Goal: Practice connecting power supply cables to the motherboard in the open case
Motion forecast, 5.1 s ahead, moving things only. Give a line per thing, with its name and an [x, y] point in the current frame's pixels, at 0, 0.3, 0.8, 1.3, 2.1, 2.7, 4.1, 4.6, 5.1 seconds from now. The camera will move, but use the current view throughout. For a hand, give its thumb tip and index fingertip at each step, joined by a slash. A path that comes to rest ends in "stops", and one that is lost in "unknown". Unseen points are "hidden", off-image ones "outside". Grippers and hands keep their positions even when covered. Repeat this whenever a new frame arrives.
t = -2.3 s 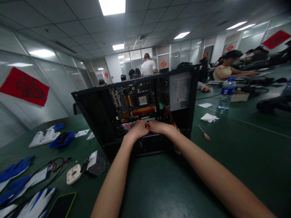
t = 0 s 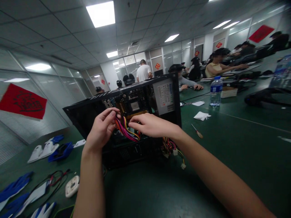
multicolored power cable bundle with black connector: [129, 133] [134, 134] [142, 123] [142, 122] [139, 121] [142, 121] [141, 129] [139, 132] [139, 131]
left hand: [118, 113]/[119, 112] [132, 115]/[131, 115] [128, 116]/[131, 112] [130, 114]/[131, 110] [130, 109]/[129, 105] [140, 113]/[133, 101] [137, 124]/[139, 128] [137, 129]/[137, 134] [138, 127]/[137, 134]
right hand: [129, 125]/[131, 129] [132, 130]/[132, 137] [130, 108]/[135, 124] [133, 104]/[138, 117] [133, 106]/[136, 115] [136, 103]/[137, 113] [141, 116]/[142, 123] [139, 122]/[143, 130] [139, 122]/[142, 129]

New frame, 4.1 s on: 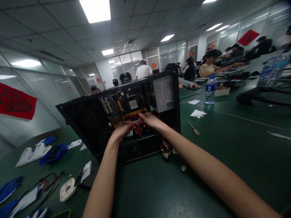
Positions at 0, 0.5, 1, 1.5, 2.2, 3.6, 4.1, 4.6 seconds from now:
left hand: [136, 123]/[137, 126] [135, 127]/[136, 132] [136, 126]/[135, 133] [136, 126]/[136, 132] [135, 126]/[135, 131] stops
right hand: [139, 114]/[140, 122] [137, 120]/[141, 128] [137, 120]/[141, 128] [137, 120]/[141, 128] [137, 120]/[141, 128] [137, 120]/[137, 123] stops

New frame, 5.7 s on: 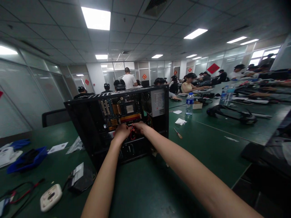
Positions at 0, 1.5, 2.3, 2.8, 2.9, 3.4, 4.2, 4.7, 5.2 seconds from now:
multicolored power cable bundle with black connector: [133, 131] [137, 132] [138, 133] [137, 135] [135, 135] [140, 138] [140, 123] stops
left hand: [131, 127]/[131, 132] [134, 129]/[132, 132] [135, 133]/[134, 136] [134, 123]/[133, 130] [132, 122]/[131, 127] [129, 142]/[132, 138] [132, 114]/[131, 110] [132, 111]/[131, 111] [129, 108]/[128, 108]
right hand: [132, 124]/[133, 126] [138, 125]/[137, 129] [138, 134]/[139, 135] [134, 117]/[135, 125] [135, 111]/[136, 120] [139, 106]/[141, 113] [135, 114]/[135, 118] stops

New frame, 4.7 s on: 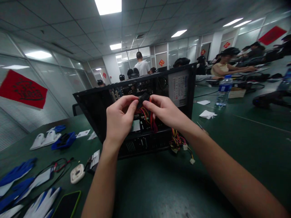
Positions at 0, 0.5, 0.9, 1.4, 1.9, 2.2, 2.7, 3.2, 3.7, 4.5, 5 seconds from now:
multicolored power cable bundle with black connector: [149, 116] [149, 116] [151, 120] [155, 112] [148, 115] [150, 122] [148, 124] stops
left hand: [140, 102]/[140, 101] [137, 98]/[137, 97] [140, 101]/[141, 100] [153, 105]/[150, 95] [143, 108]/[146, 110] [146, 118]/[147, 123] [145, 121]/[145, 126] stops
right hand: [141, 103]/[148, 110] [143, 103]/[147, 109] [141, 106]/[146, 114] [148, 94]/[148, 104] [147, 103]/[148, 108] [147, 111]/[149, 115] [148, 114]/[151, 121] [147, 114]/[150, 121] [147, 114]/[150, 120] [148, 117]/[146, 120] [148, 117]/[145, 120]

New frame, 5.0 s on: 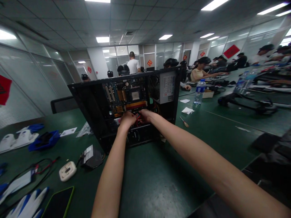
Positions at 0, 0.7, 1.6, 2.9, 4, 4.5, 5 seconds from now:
left hand: [136, 116]/[136, 120] [136, 117]/[136, 120] [134, 114]/[134, 116] [138, 116]/[138, 119] [142, 118]/[140, 121] [143, 118]/[140, 121] [144, 117]/[142, 121]

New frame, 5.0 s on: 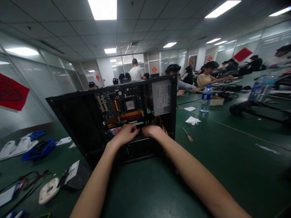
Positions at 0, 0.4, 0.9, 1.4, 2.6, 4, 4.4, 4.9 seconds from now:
multicolored power cable bundle with black connector: [140, 133] [134, 136] [131, 137] [119, 133] [135, 121] [132, 125] [133, 132] [133, 131]
left hand: [139, 130]/[137, 134] [127, 118]/[128, 124] [116, 119]/[117, 128] [117, 111]/[116, 120] [126, 109]/[126, 104] [129, 117]/[132, 120] [130, 128]/[131, 134] [131, 128]/[131, 133]
right hand: [141, 136]/[143, 134] [131, 111]/[134, 121] [136, 99]/[135, 116] [113, 128]/[117, 130] [128, 109]/[132, 114] [131, 113]/[129, 112] [134, 123]/[137, 126] [134, 124]/[137, 127]

